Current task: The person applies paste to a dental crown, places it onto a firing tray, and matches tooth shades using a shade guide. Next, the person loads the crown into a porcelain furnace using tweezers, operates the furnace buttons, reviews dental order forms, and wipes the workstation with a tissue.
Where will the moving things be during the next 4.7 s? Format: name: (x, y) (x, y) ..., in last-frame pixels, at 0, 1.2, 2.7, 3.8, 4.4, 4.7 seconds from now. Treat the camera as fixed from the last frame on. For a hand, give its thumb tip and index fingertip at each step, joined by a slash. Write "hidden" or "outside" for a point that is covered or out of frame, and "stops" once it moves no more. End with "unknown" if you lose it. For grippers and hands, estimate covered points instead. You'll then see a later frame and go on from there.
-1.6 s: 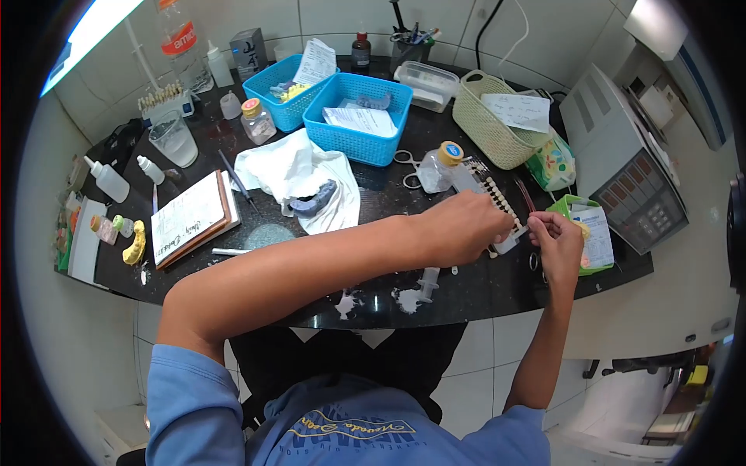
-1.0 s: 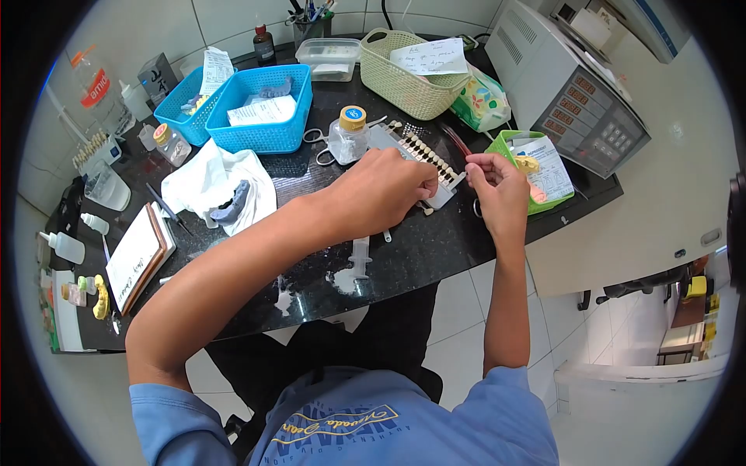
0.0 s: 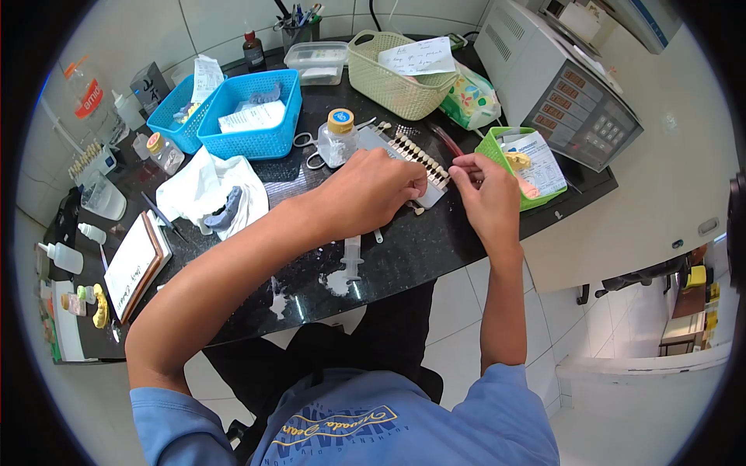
white paper order form: (206, 78) (206, 78) (206, 78) (203, 79) (171, 17) outside
left hand: (413, 193)/(413, 189) (410, 198)/(411, 196) (427, 152)/(433, 137) (69, 302)/(76, 299) unknown
right hand: (457, 170)/(458, 166) (446, 174)/(460, 177) (485, 128)/(482, 123) (206, 62)/(222, 56) outside outside

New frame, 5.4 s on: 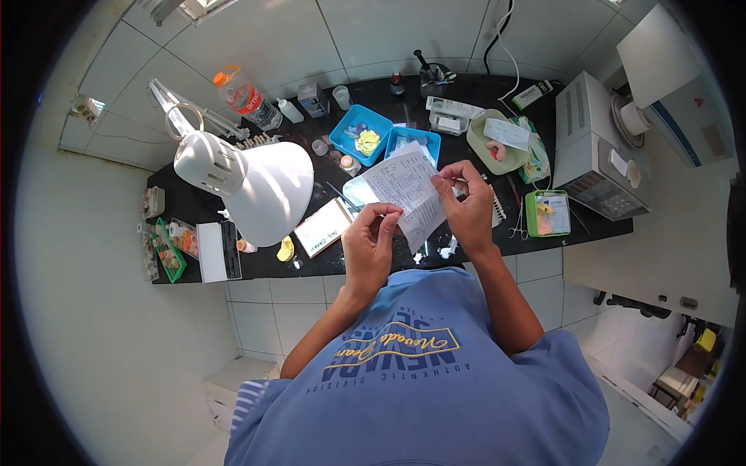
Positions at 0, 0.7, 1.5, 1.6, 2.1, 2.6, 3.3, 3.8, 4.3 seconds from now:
white paper order form: (408, 192) (454, 180) (446, 196) (438, 182) (423, 189) (430, 185) (437, 173) (434, 178) (429, 179)
left hand: (397, 214)/(400, 212) (392, 195)/(399, 199) (383, 214)/(392, 216) (380, 217)/(388, 217) (371, 220)/(379, 220) (376, 225)/(382, 224) (363, 225)/(367, 215) (369, 222)/(364, 212) (369, 224)/(368, 211)
right hand: (439, 176)/(446, 176) (464, 182)/(430, 182) (487, 146)/(479, 146) (510, 143)/(477, 142) (455, 181)/(448, 173) (462, 178)/(456, 170) (476, 181)/(470, 169) (472, 189)/(465, 177) (470, 190)/(463, 176)

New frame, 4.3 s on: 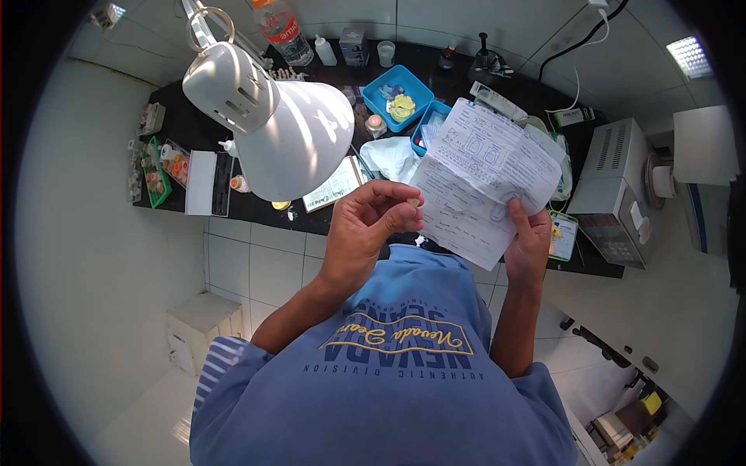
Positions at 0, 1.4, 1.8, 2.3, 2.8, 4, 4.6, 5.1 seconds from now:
white paper order form: (483, 178) (504, 231) (479, 241) (421, 192) (397, 85) (407, 89) stops
long metal tweezers: (583, 252) (583, 252) (583, 252) (583, 252) (583, 252) (583, 252) (593, 280) (660, 284)
left hand: (411, 211)/(411, 194) (402, 104)/(400, 94) (481, 229)/(487, 208) (408, 187)/(419, 182) (339, 249)/(346, 238) (416, 283)/(418, 277) (546, 297)/(548, 295) (568, 285)/(580, 282)
right hand: (516, 202)/(511, 184) (534, 237)/(535, 233) (509, 228)/(509, 221) (444, 204)/(434, 187) (398, 92)/(403, 73) (581, 250)/(586, 245) (584, 287)/(586, 281) (651, 286)/(643, 282)

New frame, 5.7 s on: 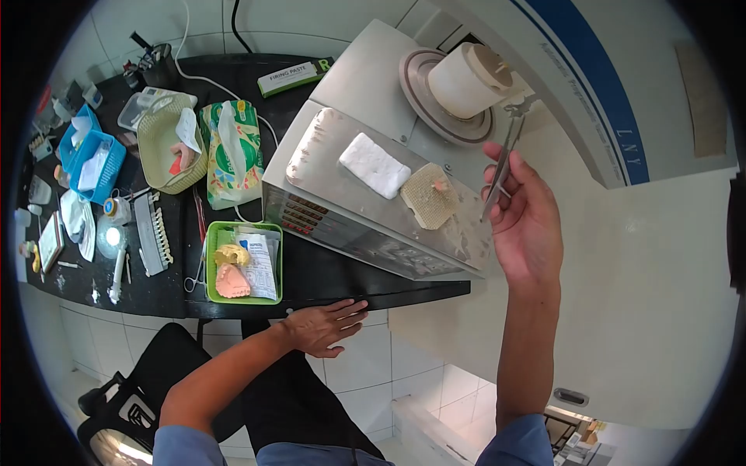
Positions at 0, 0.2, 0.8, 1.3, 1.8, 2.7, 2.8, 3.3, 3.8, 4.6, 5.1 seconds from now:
long metal tweezers: (504, 163) (502, 147) (501, 137) (497, 122) (494, 125) (505, 231) (504, 253) (477, 295) (471, 298) (433, 316) (436, 295)
round cream firing tray with crowns: (493, 66) (493, 66) (493, 66) (488, 65) (489, 65) (511, 137) (511, 162) (480, 222) (474, 221) stops
right hand: (518, 157)/(489, 153) (517, 141)/(496, 135) (514, 131)/(500, 131) (508, 118)/(496, 117) (507, 122)/(494, 120) (517, 229)/(494, 220) (512, 253)/(492, 244) (477, 298)/(464, 291) (473, 301)/(458, 294) (437, 322)/(426, 307) (435, 303)/(426, 296)

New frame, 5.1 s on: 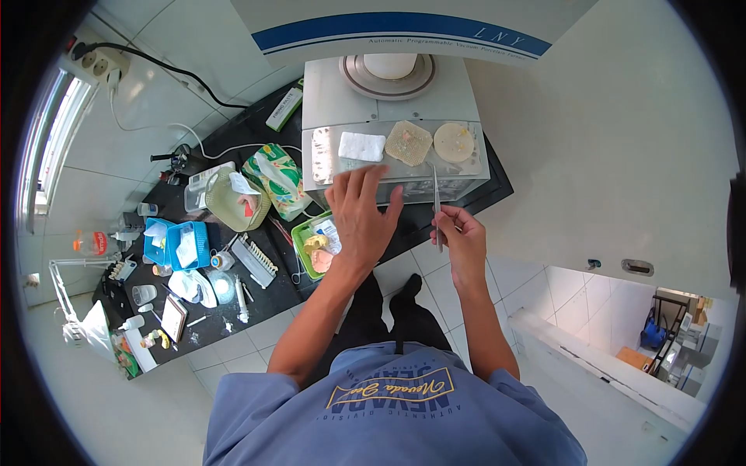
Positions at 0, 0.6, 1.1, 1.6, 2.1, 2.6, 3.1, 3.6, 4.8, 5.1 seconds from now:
long metal tweezers: (437, 207) (437, 210) (438, 208) (435, 206) (430, 200) (428, 192) (413, 123) (410, 85) (419, 95) (419, 93)
honeycomb firing tray with pink crown: (408, 142) (408, 142) (408, 142) (408, 142) (408, 143) (405, 129) (400, 59) (393, 32) stops
left hand: (394, 192)/(385, 170) (415, 171)/(376, 116) (414, 170)/(377, 115) (413, 169)/(370, 111) (411, 170)/(368, 111) (391, 178)/(330, 125) (378, 201)/(326, 155) (386, 208)/(362, 176) (401, 106)/(385, 64) (405, 105)/(382, 54)
right hand: (439, 213)/(434, 211) (438, 213)/(435, 211) (440, 212)/(436, 210) (436, 212)/(432, 209) (430, 203)/(427, 200) (429, 198)/(426, 193) (421, 123)/(419, 119) (417, 79)/(414, 80) stops

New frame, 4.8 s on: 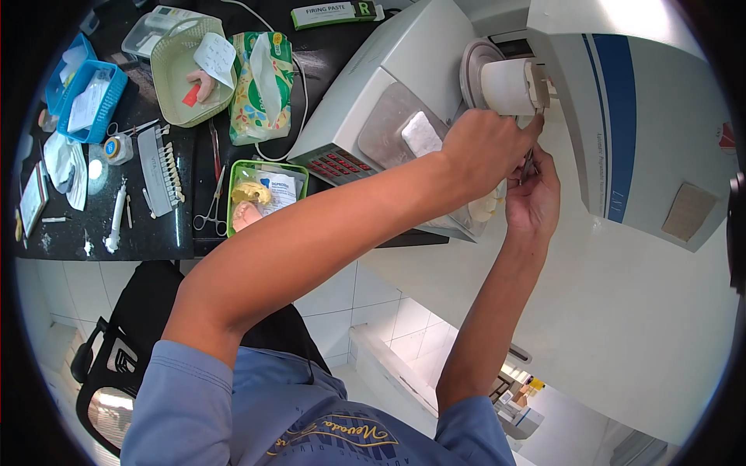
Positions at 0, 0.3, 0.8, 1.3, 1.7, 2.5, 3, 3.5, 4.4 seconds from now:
long metal tweezers: (527, 163) (530, 163) (534, 160) (456, 274) (366, 238) (326, 213) (332, 219) stops
left hand: (504, 154)/(531, 114) (504, 154)/(535, 103) (495, 151)/(534, 101) (436, 270)/(453, 232) (258, 347)/(254, 334) (240, 385)/(238, 381) (226, 371)/(228, 382) (223, 364)/(224, 363) (233, 360)/(231, 361)
right hand: (538, 146)/(532, 145) (539, 147)/(532, 145) (541, 160)/(530, 152) (463, 275)/(447, 264) (377, 258)/(371, 254) (338, 232)/(342, 223) (370, 248)/(381, 229) (372, 243)/(396, 213) (318, 340)/(310, 327)

